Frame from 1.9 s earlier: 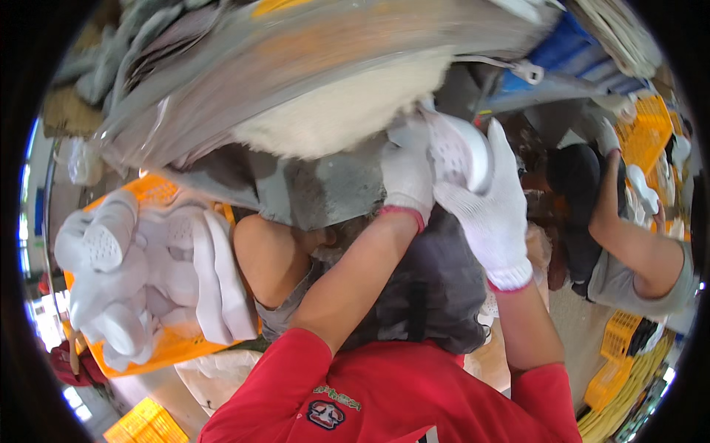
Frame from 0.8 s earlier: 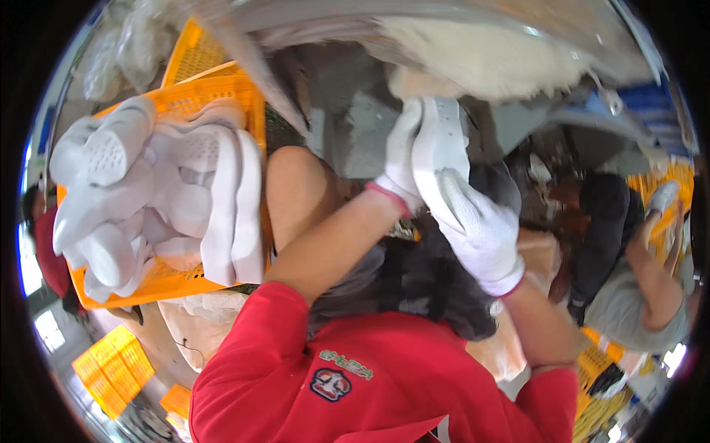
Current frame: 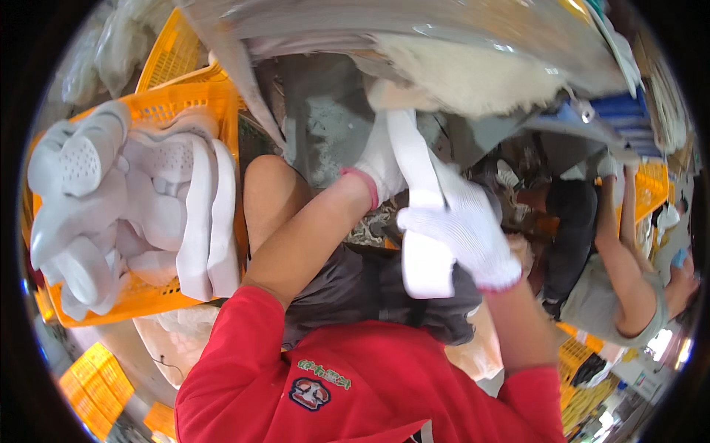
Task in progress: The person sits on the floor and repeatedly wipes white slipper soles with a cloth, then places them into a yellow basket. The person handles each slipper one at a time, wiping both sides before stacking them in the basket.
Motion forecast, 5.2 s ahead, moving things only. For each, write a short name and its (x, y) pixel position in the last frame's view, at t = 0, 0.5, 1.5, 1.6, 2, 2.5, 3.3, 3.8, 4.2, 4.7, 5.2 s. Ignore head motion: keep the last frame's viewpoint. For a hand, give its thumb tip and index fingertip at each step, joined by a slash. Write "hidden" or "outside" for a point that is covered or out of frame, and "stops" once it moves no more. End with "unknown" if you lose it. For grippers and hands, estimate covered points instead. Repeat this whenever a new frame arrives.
white slipper sole: (422, 199) (407, 172) (410, 201) (403, 167) (416, 173) (437, 167) (518, 286) hidden hidden hidden hidden
white slipper sole: (224, 216) (224, 216) (224, 216) (224, 216) (224, 216) (224, 216) (227, 167) (300, 251) (337, 293) (401, 267) (456, 188)
white slipper sole: (197, 216) (197, 216) (197, 216) (197, 216) (197, 216) (197, 216) (203, 173) (261, 244) (282, 229) (206, 209) (208, 203)
left hand: (402, 118)/(421, 123) (376, 91)/(417, 106) (385, 107)/(398, 101) (405, 119)/(416, 123) (374, 114)/(398, 117) (389, 96)/(403, 91) (229, 174)/(206, 160) (262, 307)/(258, 281) (277, 260)/(286, 239) (266, 169)/(252, 161) (438, 141)/(439, 141)
right hand: (394, 211)/(405, 143) (392, 229)/(427, 172) (383, 177)/(387, 128) (395, 225)/(410, 155) (421, 235)/(417, 197) (444, 209)/(446, 176) (502, 248)/(518, 229) (318, 259)/(310, 181) (360, 233)/(373, 181) (470, 279)/(473, 199) (489, 274)/(510, 239)

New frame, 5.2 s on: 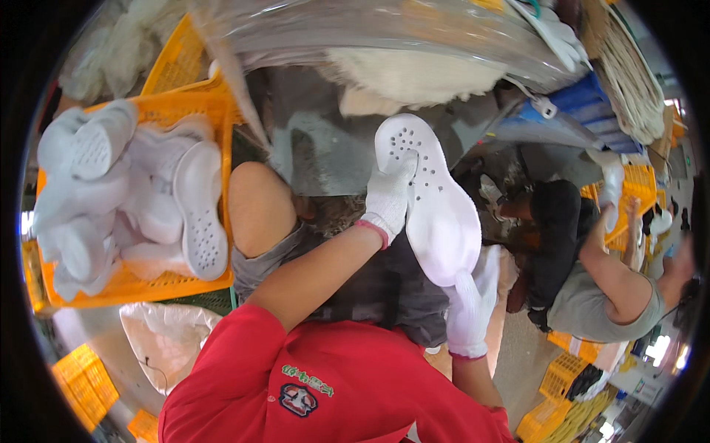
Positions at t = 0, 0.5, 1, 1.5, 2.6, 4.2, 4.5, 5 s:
white slipper sole: (430, 199) (433, 140) (408, 179) (399, 124) (379, 155) (394, 162) (396, 209) (397, 192)
left hand: (411, 155)/(415, 155) (412, 123)/(415, 104) (406, 138)/(409, 137) (360, 130)/(359, 103) (371, 133)/(381, 133) (394, 124)/(395, 123) (378, 117)/(394, 117) (390, 139)/(384, 146)
right hand: (459, 277)/(484, 247) (449, 155)/(464, 127) (420, 136)/(437, 115) (440, 113)/(460, 104) (374, 169)/(380, 138) (362, 161)/(381, 137) (368, 186)/(375, 153) (381, 216)/(376, 198)

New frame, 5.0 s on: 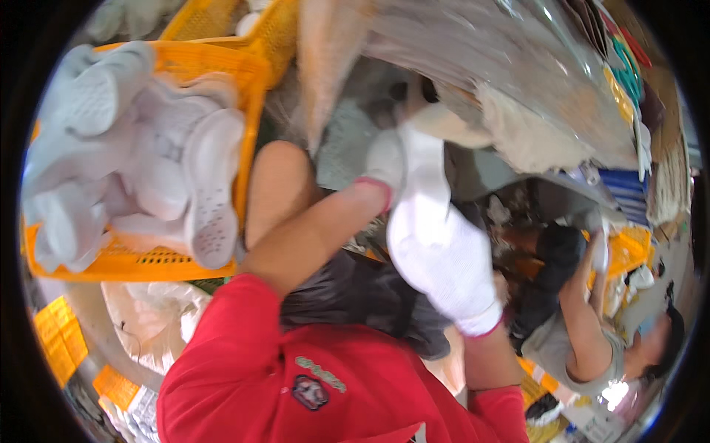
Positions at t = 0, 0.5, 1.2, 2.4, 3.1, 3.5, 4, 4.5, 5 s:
white slipper sole: (422, 199) (429, 205) (443, 231) hidden hidden hidden hidden hidden hidden
white slipper sole: (212, 188) (212, 188) (212, 188) (436, 308) (459, 164) (446, 216) (433, 160) (475, 191) (427, 170)
left hand: (422, 142)/(412, 146) (416, 132)/(420, 143) (409, 133)/(445, 137) (483, 273)/(476, 218) (420, 128)/(409, 111) (455, 173)/(452, 164) (414, 151)/(398, 140) (464, 150)/(473, 162) (423, 140)/(433, 147)
right hand: (412, 227)/(410, 208) (420, 234)/(424, 208) (463, 284)/(460, 263) (478, 311)/(481, 292) (494, 186)/(510, 160) (474, 173)/(484, 161) (475, 158)/(494, 146) (461, 243)/(459, 209) (429, 185)/(433, 152)

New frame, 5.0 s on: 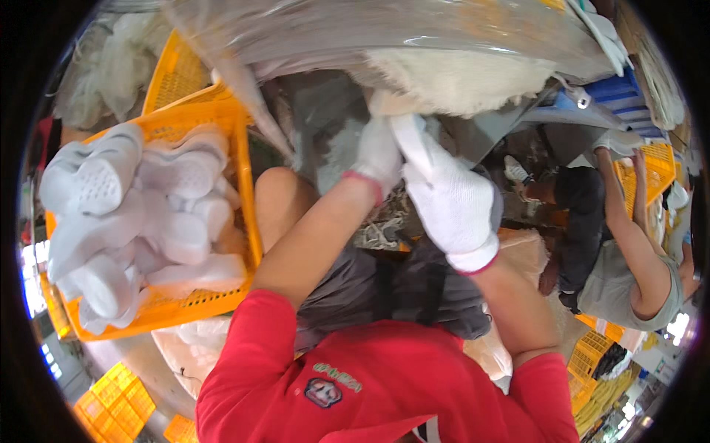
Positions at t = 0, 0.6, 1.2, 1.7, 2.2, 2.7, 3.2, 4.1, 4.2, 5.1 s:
white slipper sole: (412, 144) (412, 168) (405, 146) (425, 196) (413, 167) (444, 199) (523, 298) hidden hidden hidden
white slipper sole: (133, 221) (133, 221) (133, 221) (133, 221) (133, 221) (133, 221) (129, 229) (256, 294) (318, 308) (488, 153)
left hand: (405, 118)/(417, 121) (375, 74)/(401, 82) (403, 107)/(405, 107) (379, 115)/(405, 111) (390, 110)/(404, 115) (400, 129)/(416, 121) (219, 218)/(210, 224) (280, 324)/(272, 301) (321, 325)/(324, 299) (454, 112)/(453, 104)
right hand: (413, 156)/(403, 125) (394, 183)/(402, 142) (383, 173)/(408, 140) (393, 169)/(404, 131) (410, 219)/(420, 176) (476, 245)/(465, 236) (513, 257)/(514, 245) (440, 262)/(435, 226) (465, 240)/(441, 220) (482, 173)/(515, 135)

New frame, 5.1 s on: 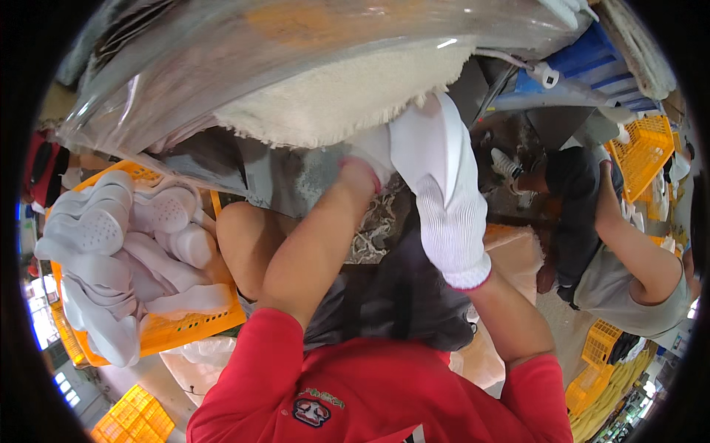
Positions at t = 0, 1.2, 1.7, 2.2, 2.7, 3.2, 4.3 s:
white slipper sole: (430, 150) (379, 144) (408, 165) (344, 173) (346, 221) (334, 199) (339, 239)
left hand: (404, 108)/(405, 99) (342, 159)/(329, 133) (402, 126)/(414, 125) (333, 124)/(360, 124) (352, 115)/(379, 120) (315, 117)/(359, 112) (336, 129)/(350, 124)
right hand: (427, 173)/(461, 124) (418, 109)/(427, 95) (436, 204)/(416, 170) (353, 185)/(347, 152) (326, 226)/(341, 160) (355, 262)/(376, 207) (329, 220)/(332, 164)

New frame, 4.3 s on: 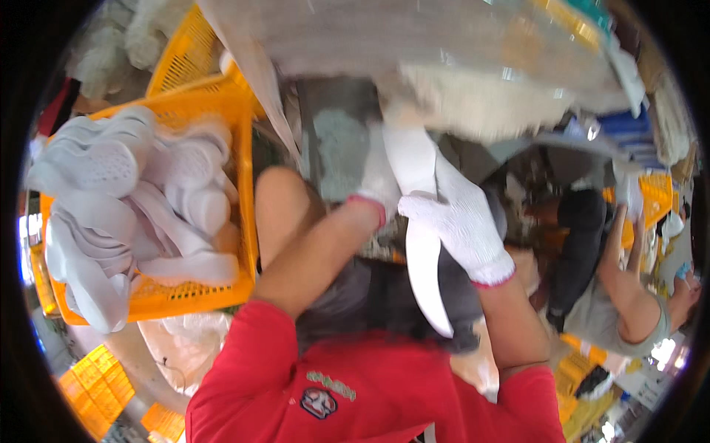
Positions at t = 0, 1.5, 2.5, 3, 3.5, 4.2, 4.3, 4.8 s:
white slipper sole: (422, 227) (515, 285) hidden hidden hidden hidden hidden hidden
white slipper sole: (80, 202) (75, 212) (474, 156) (446, 207) (462, 131) (453, 179) (420, 185) (411, 153)
left hand: (402, 122)/(416, 120) (109, 259)/(109, 247) (428, 101)/(434, 105) (444, 166)/(441, 166) (434, 139)/(425, 123) (431, 124)/(461, 136) (400, 120)/(437, 132) (421, 136)/(400, 119)
right hand: (400, 207)/(407, 153) (494, 279)/(500, 260) (497, 169)/(512, 136) (481, 131)/(477, 136) (488, 141)/(500, 121) (460, 231)/(452, 196) (435, 228)/(421, 193) (407, 159)/(410, 150)

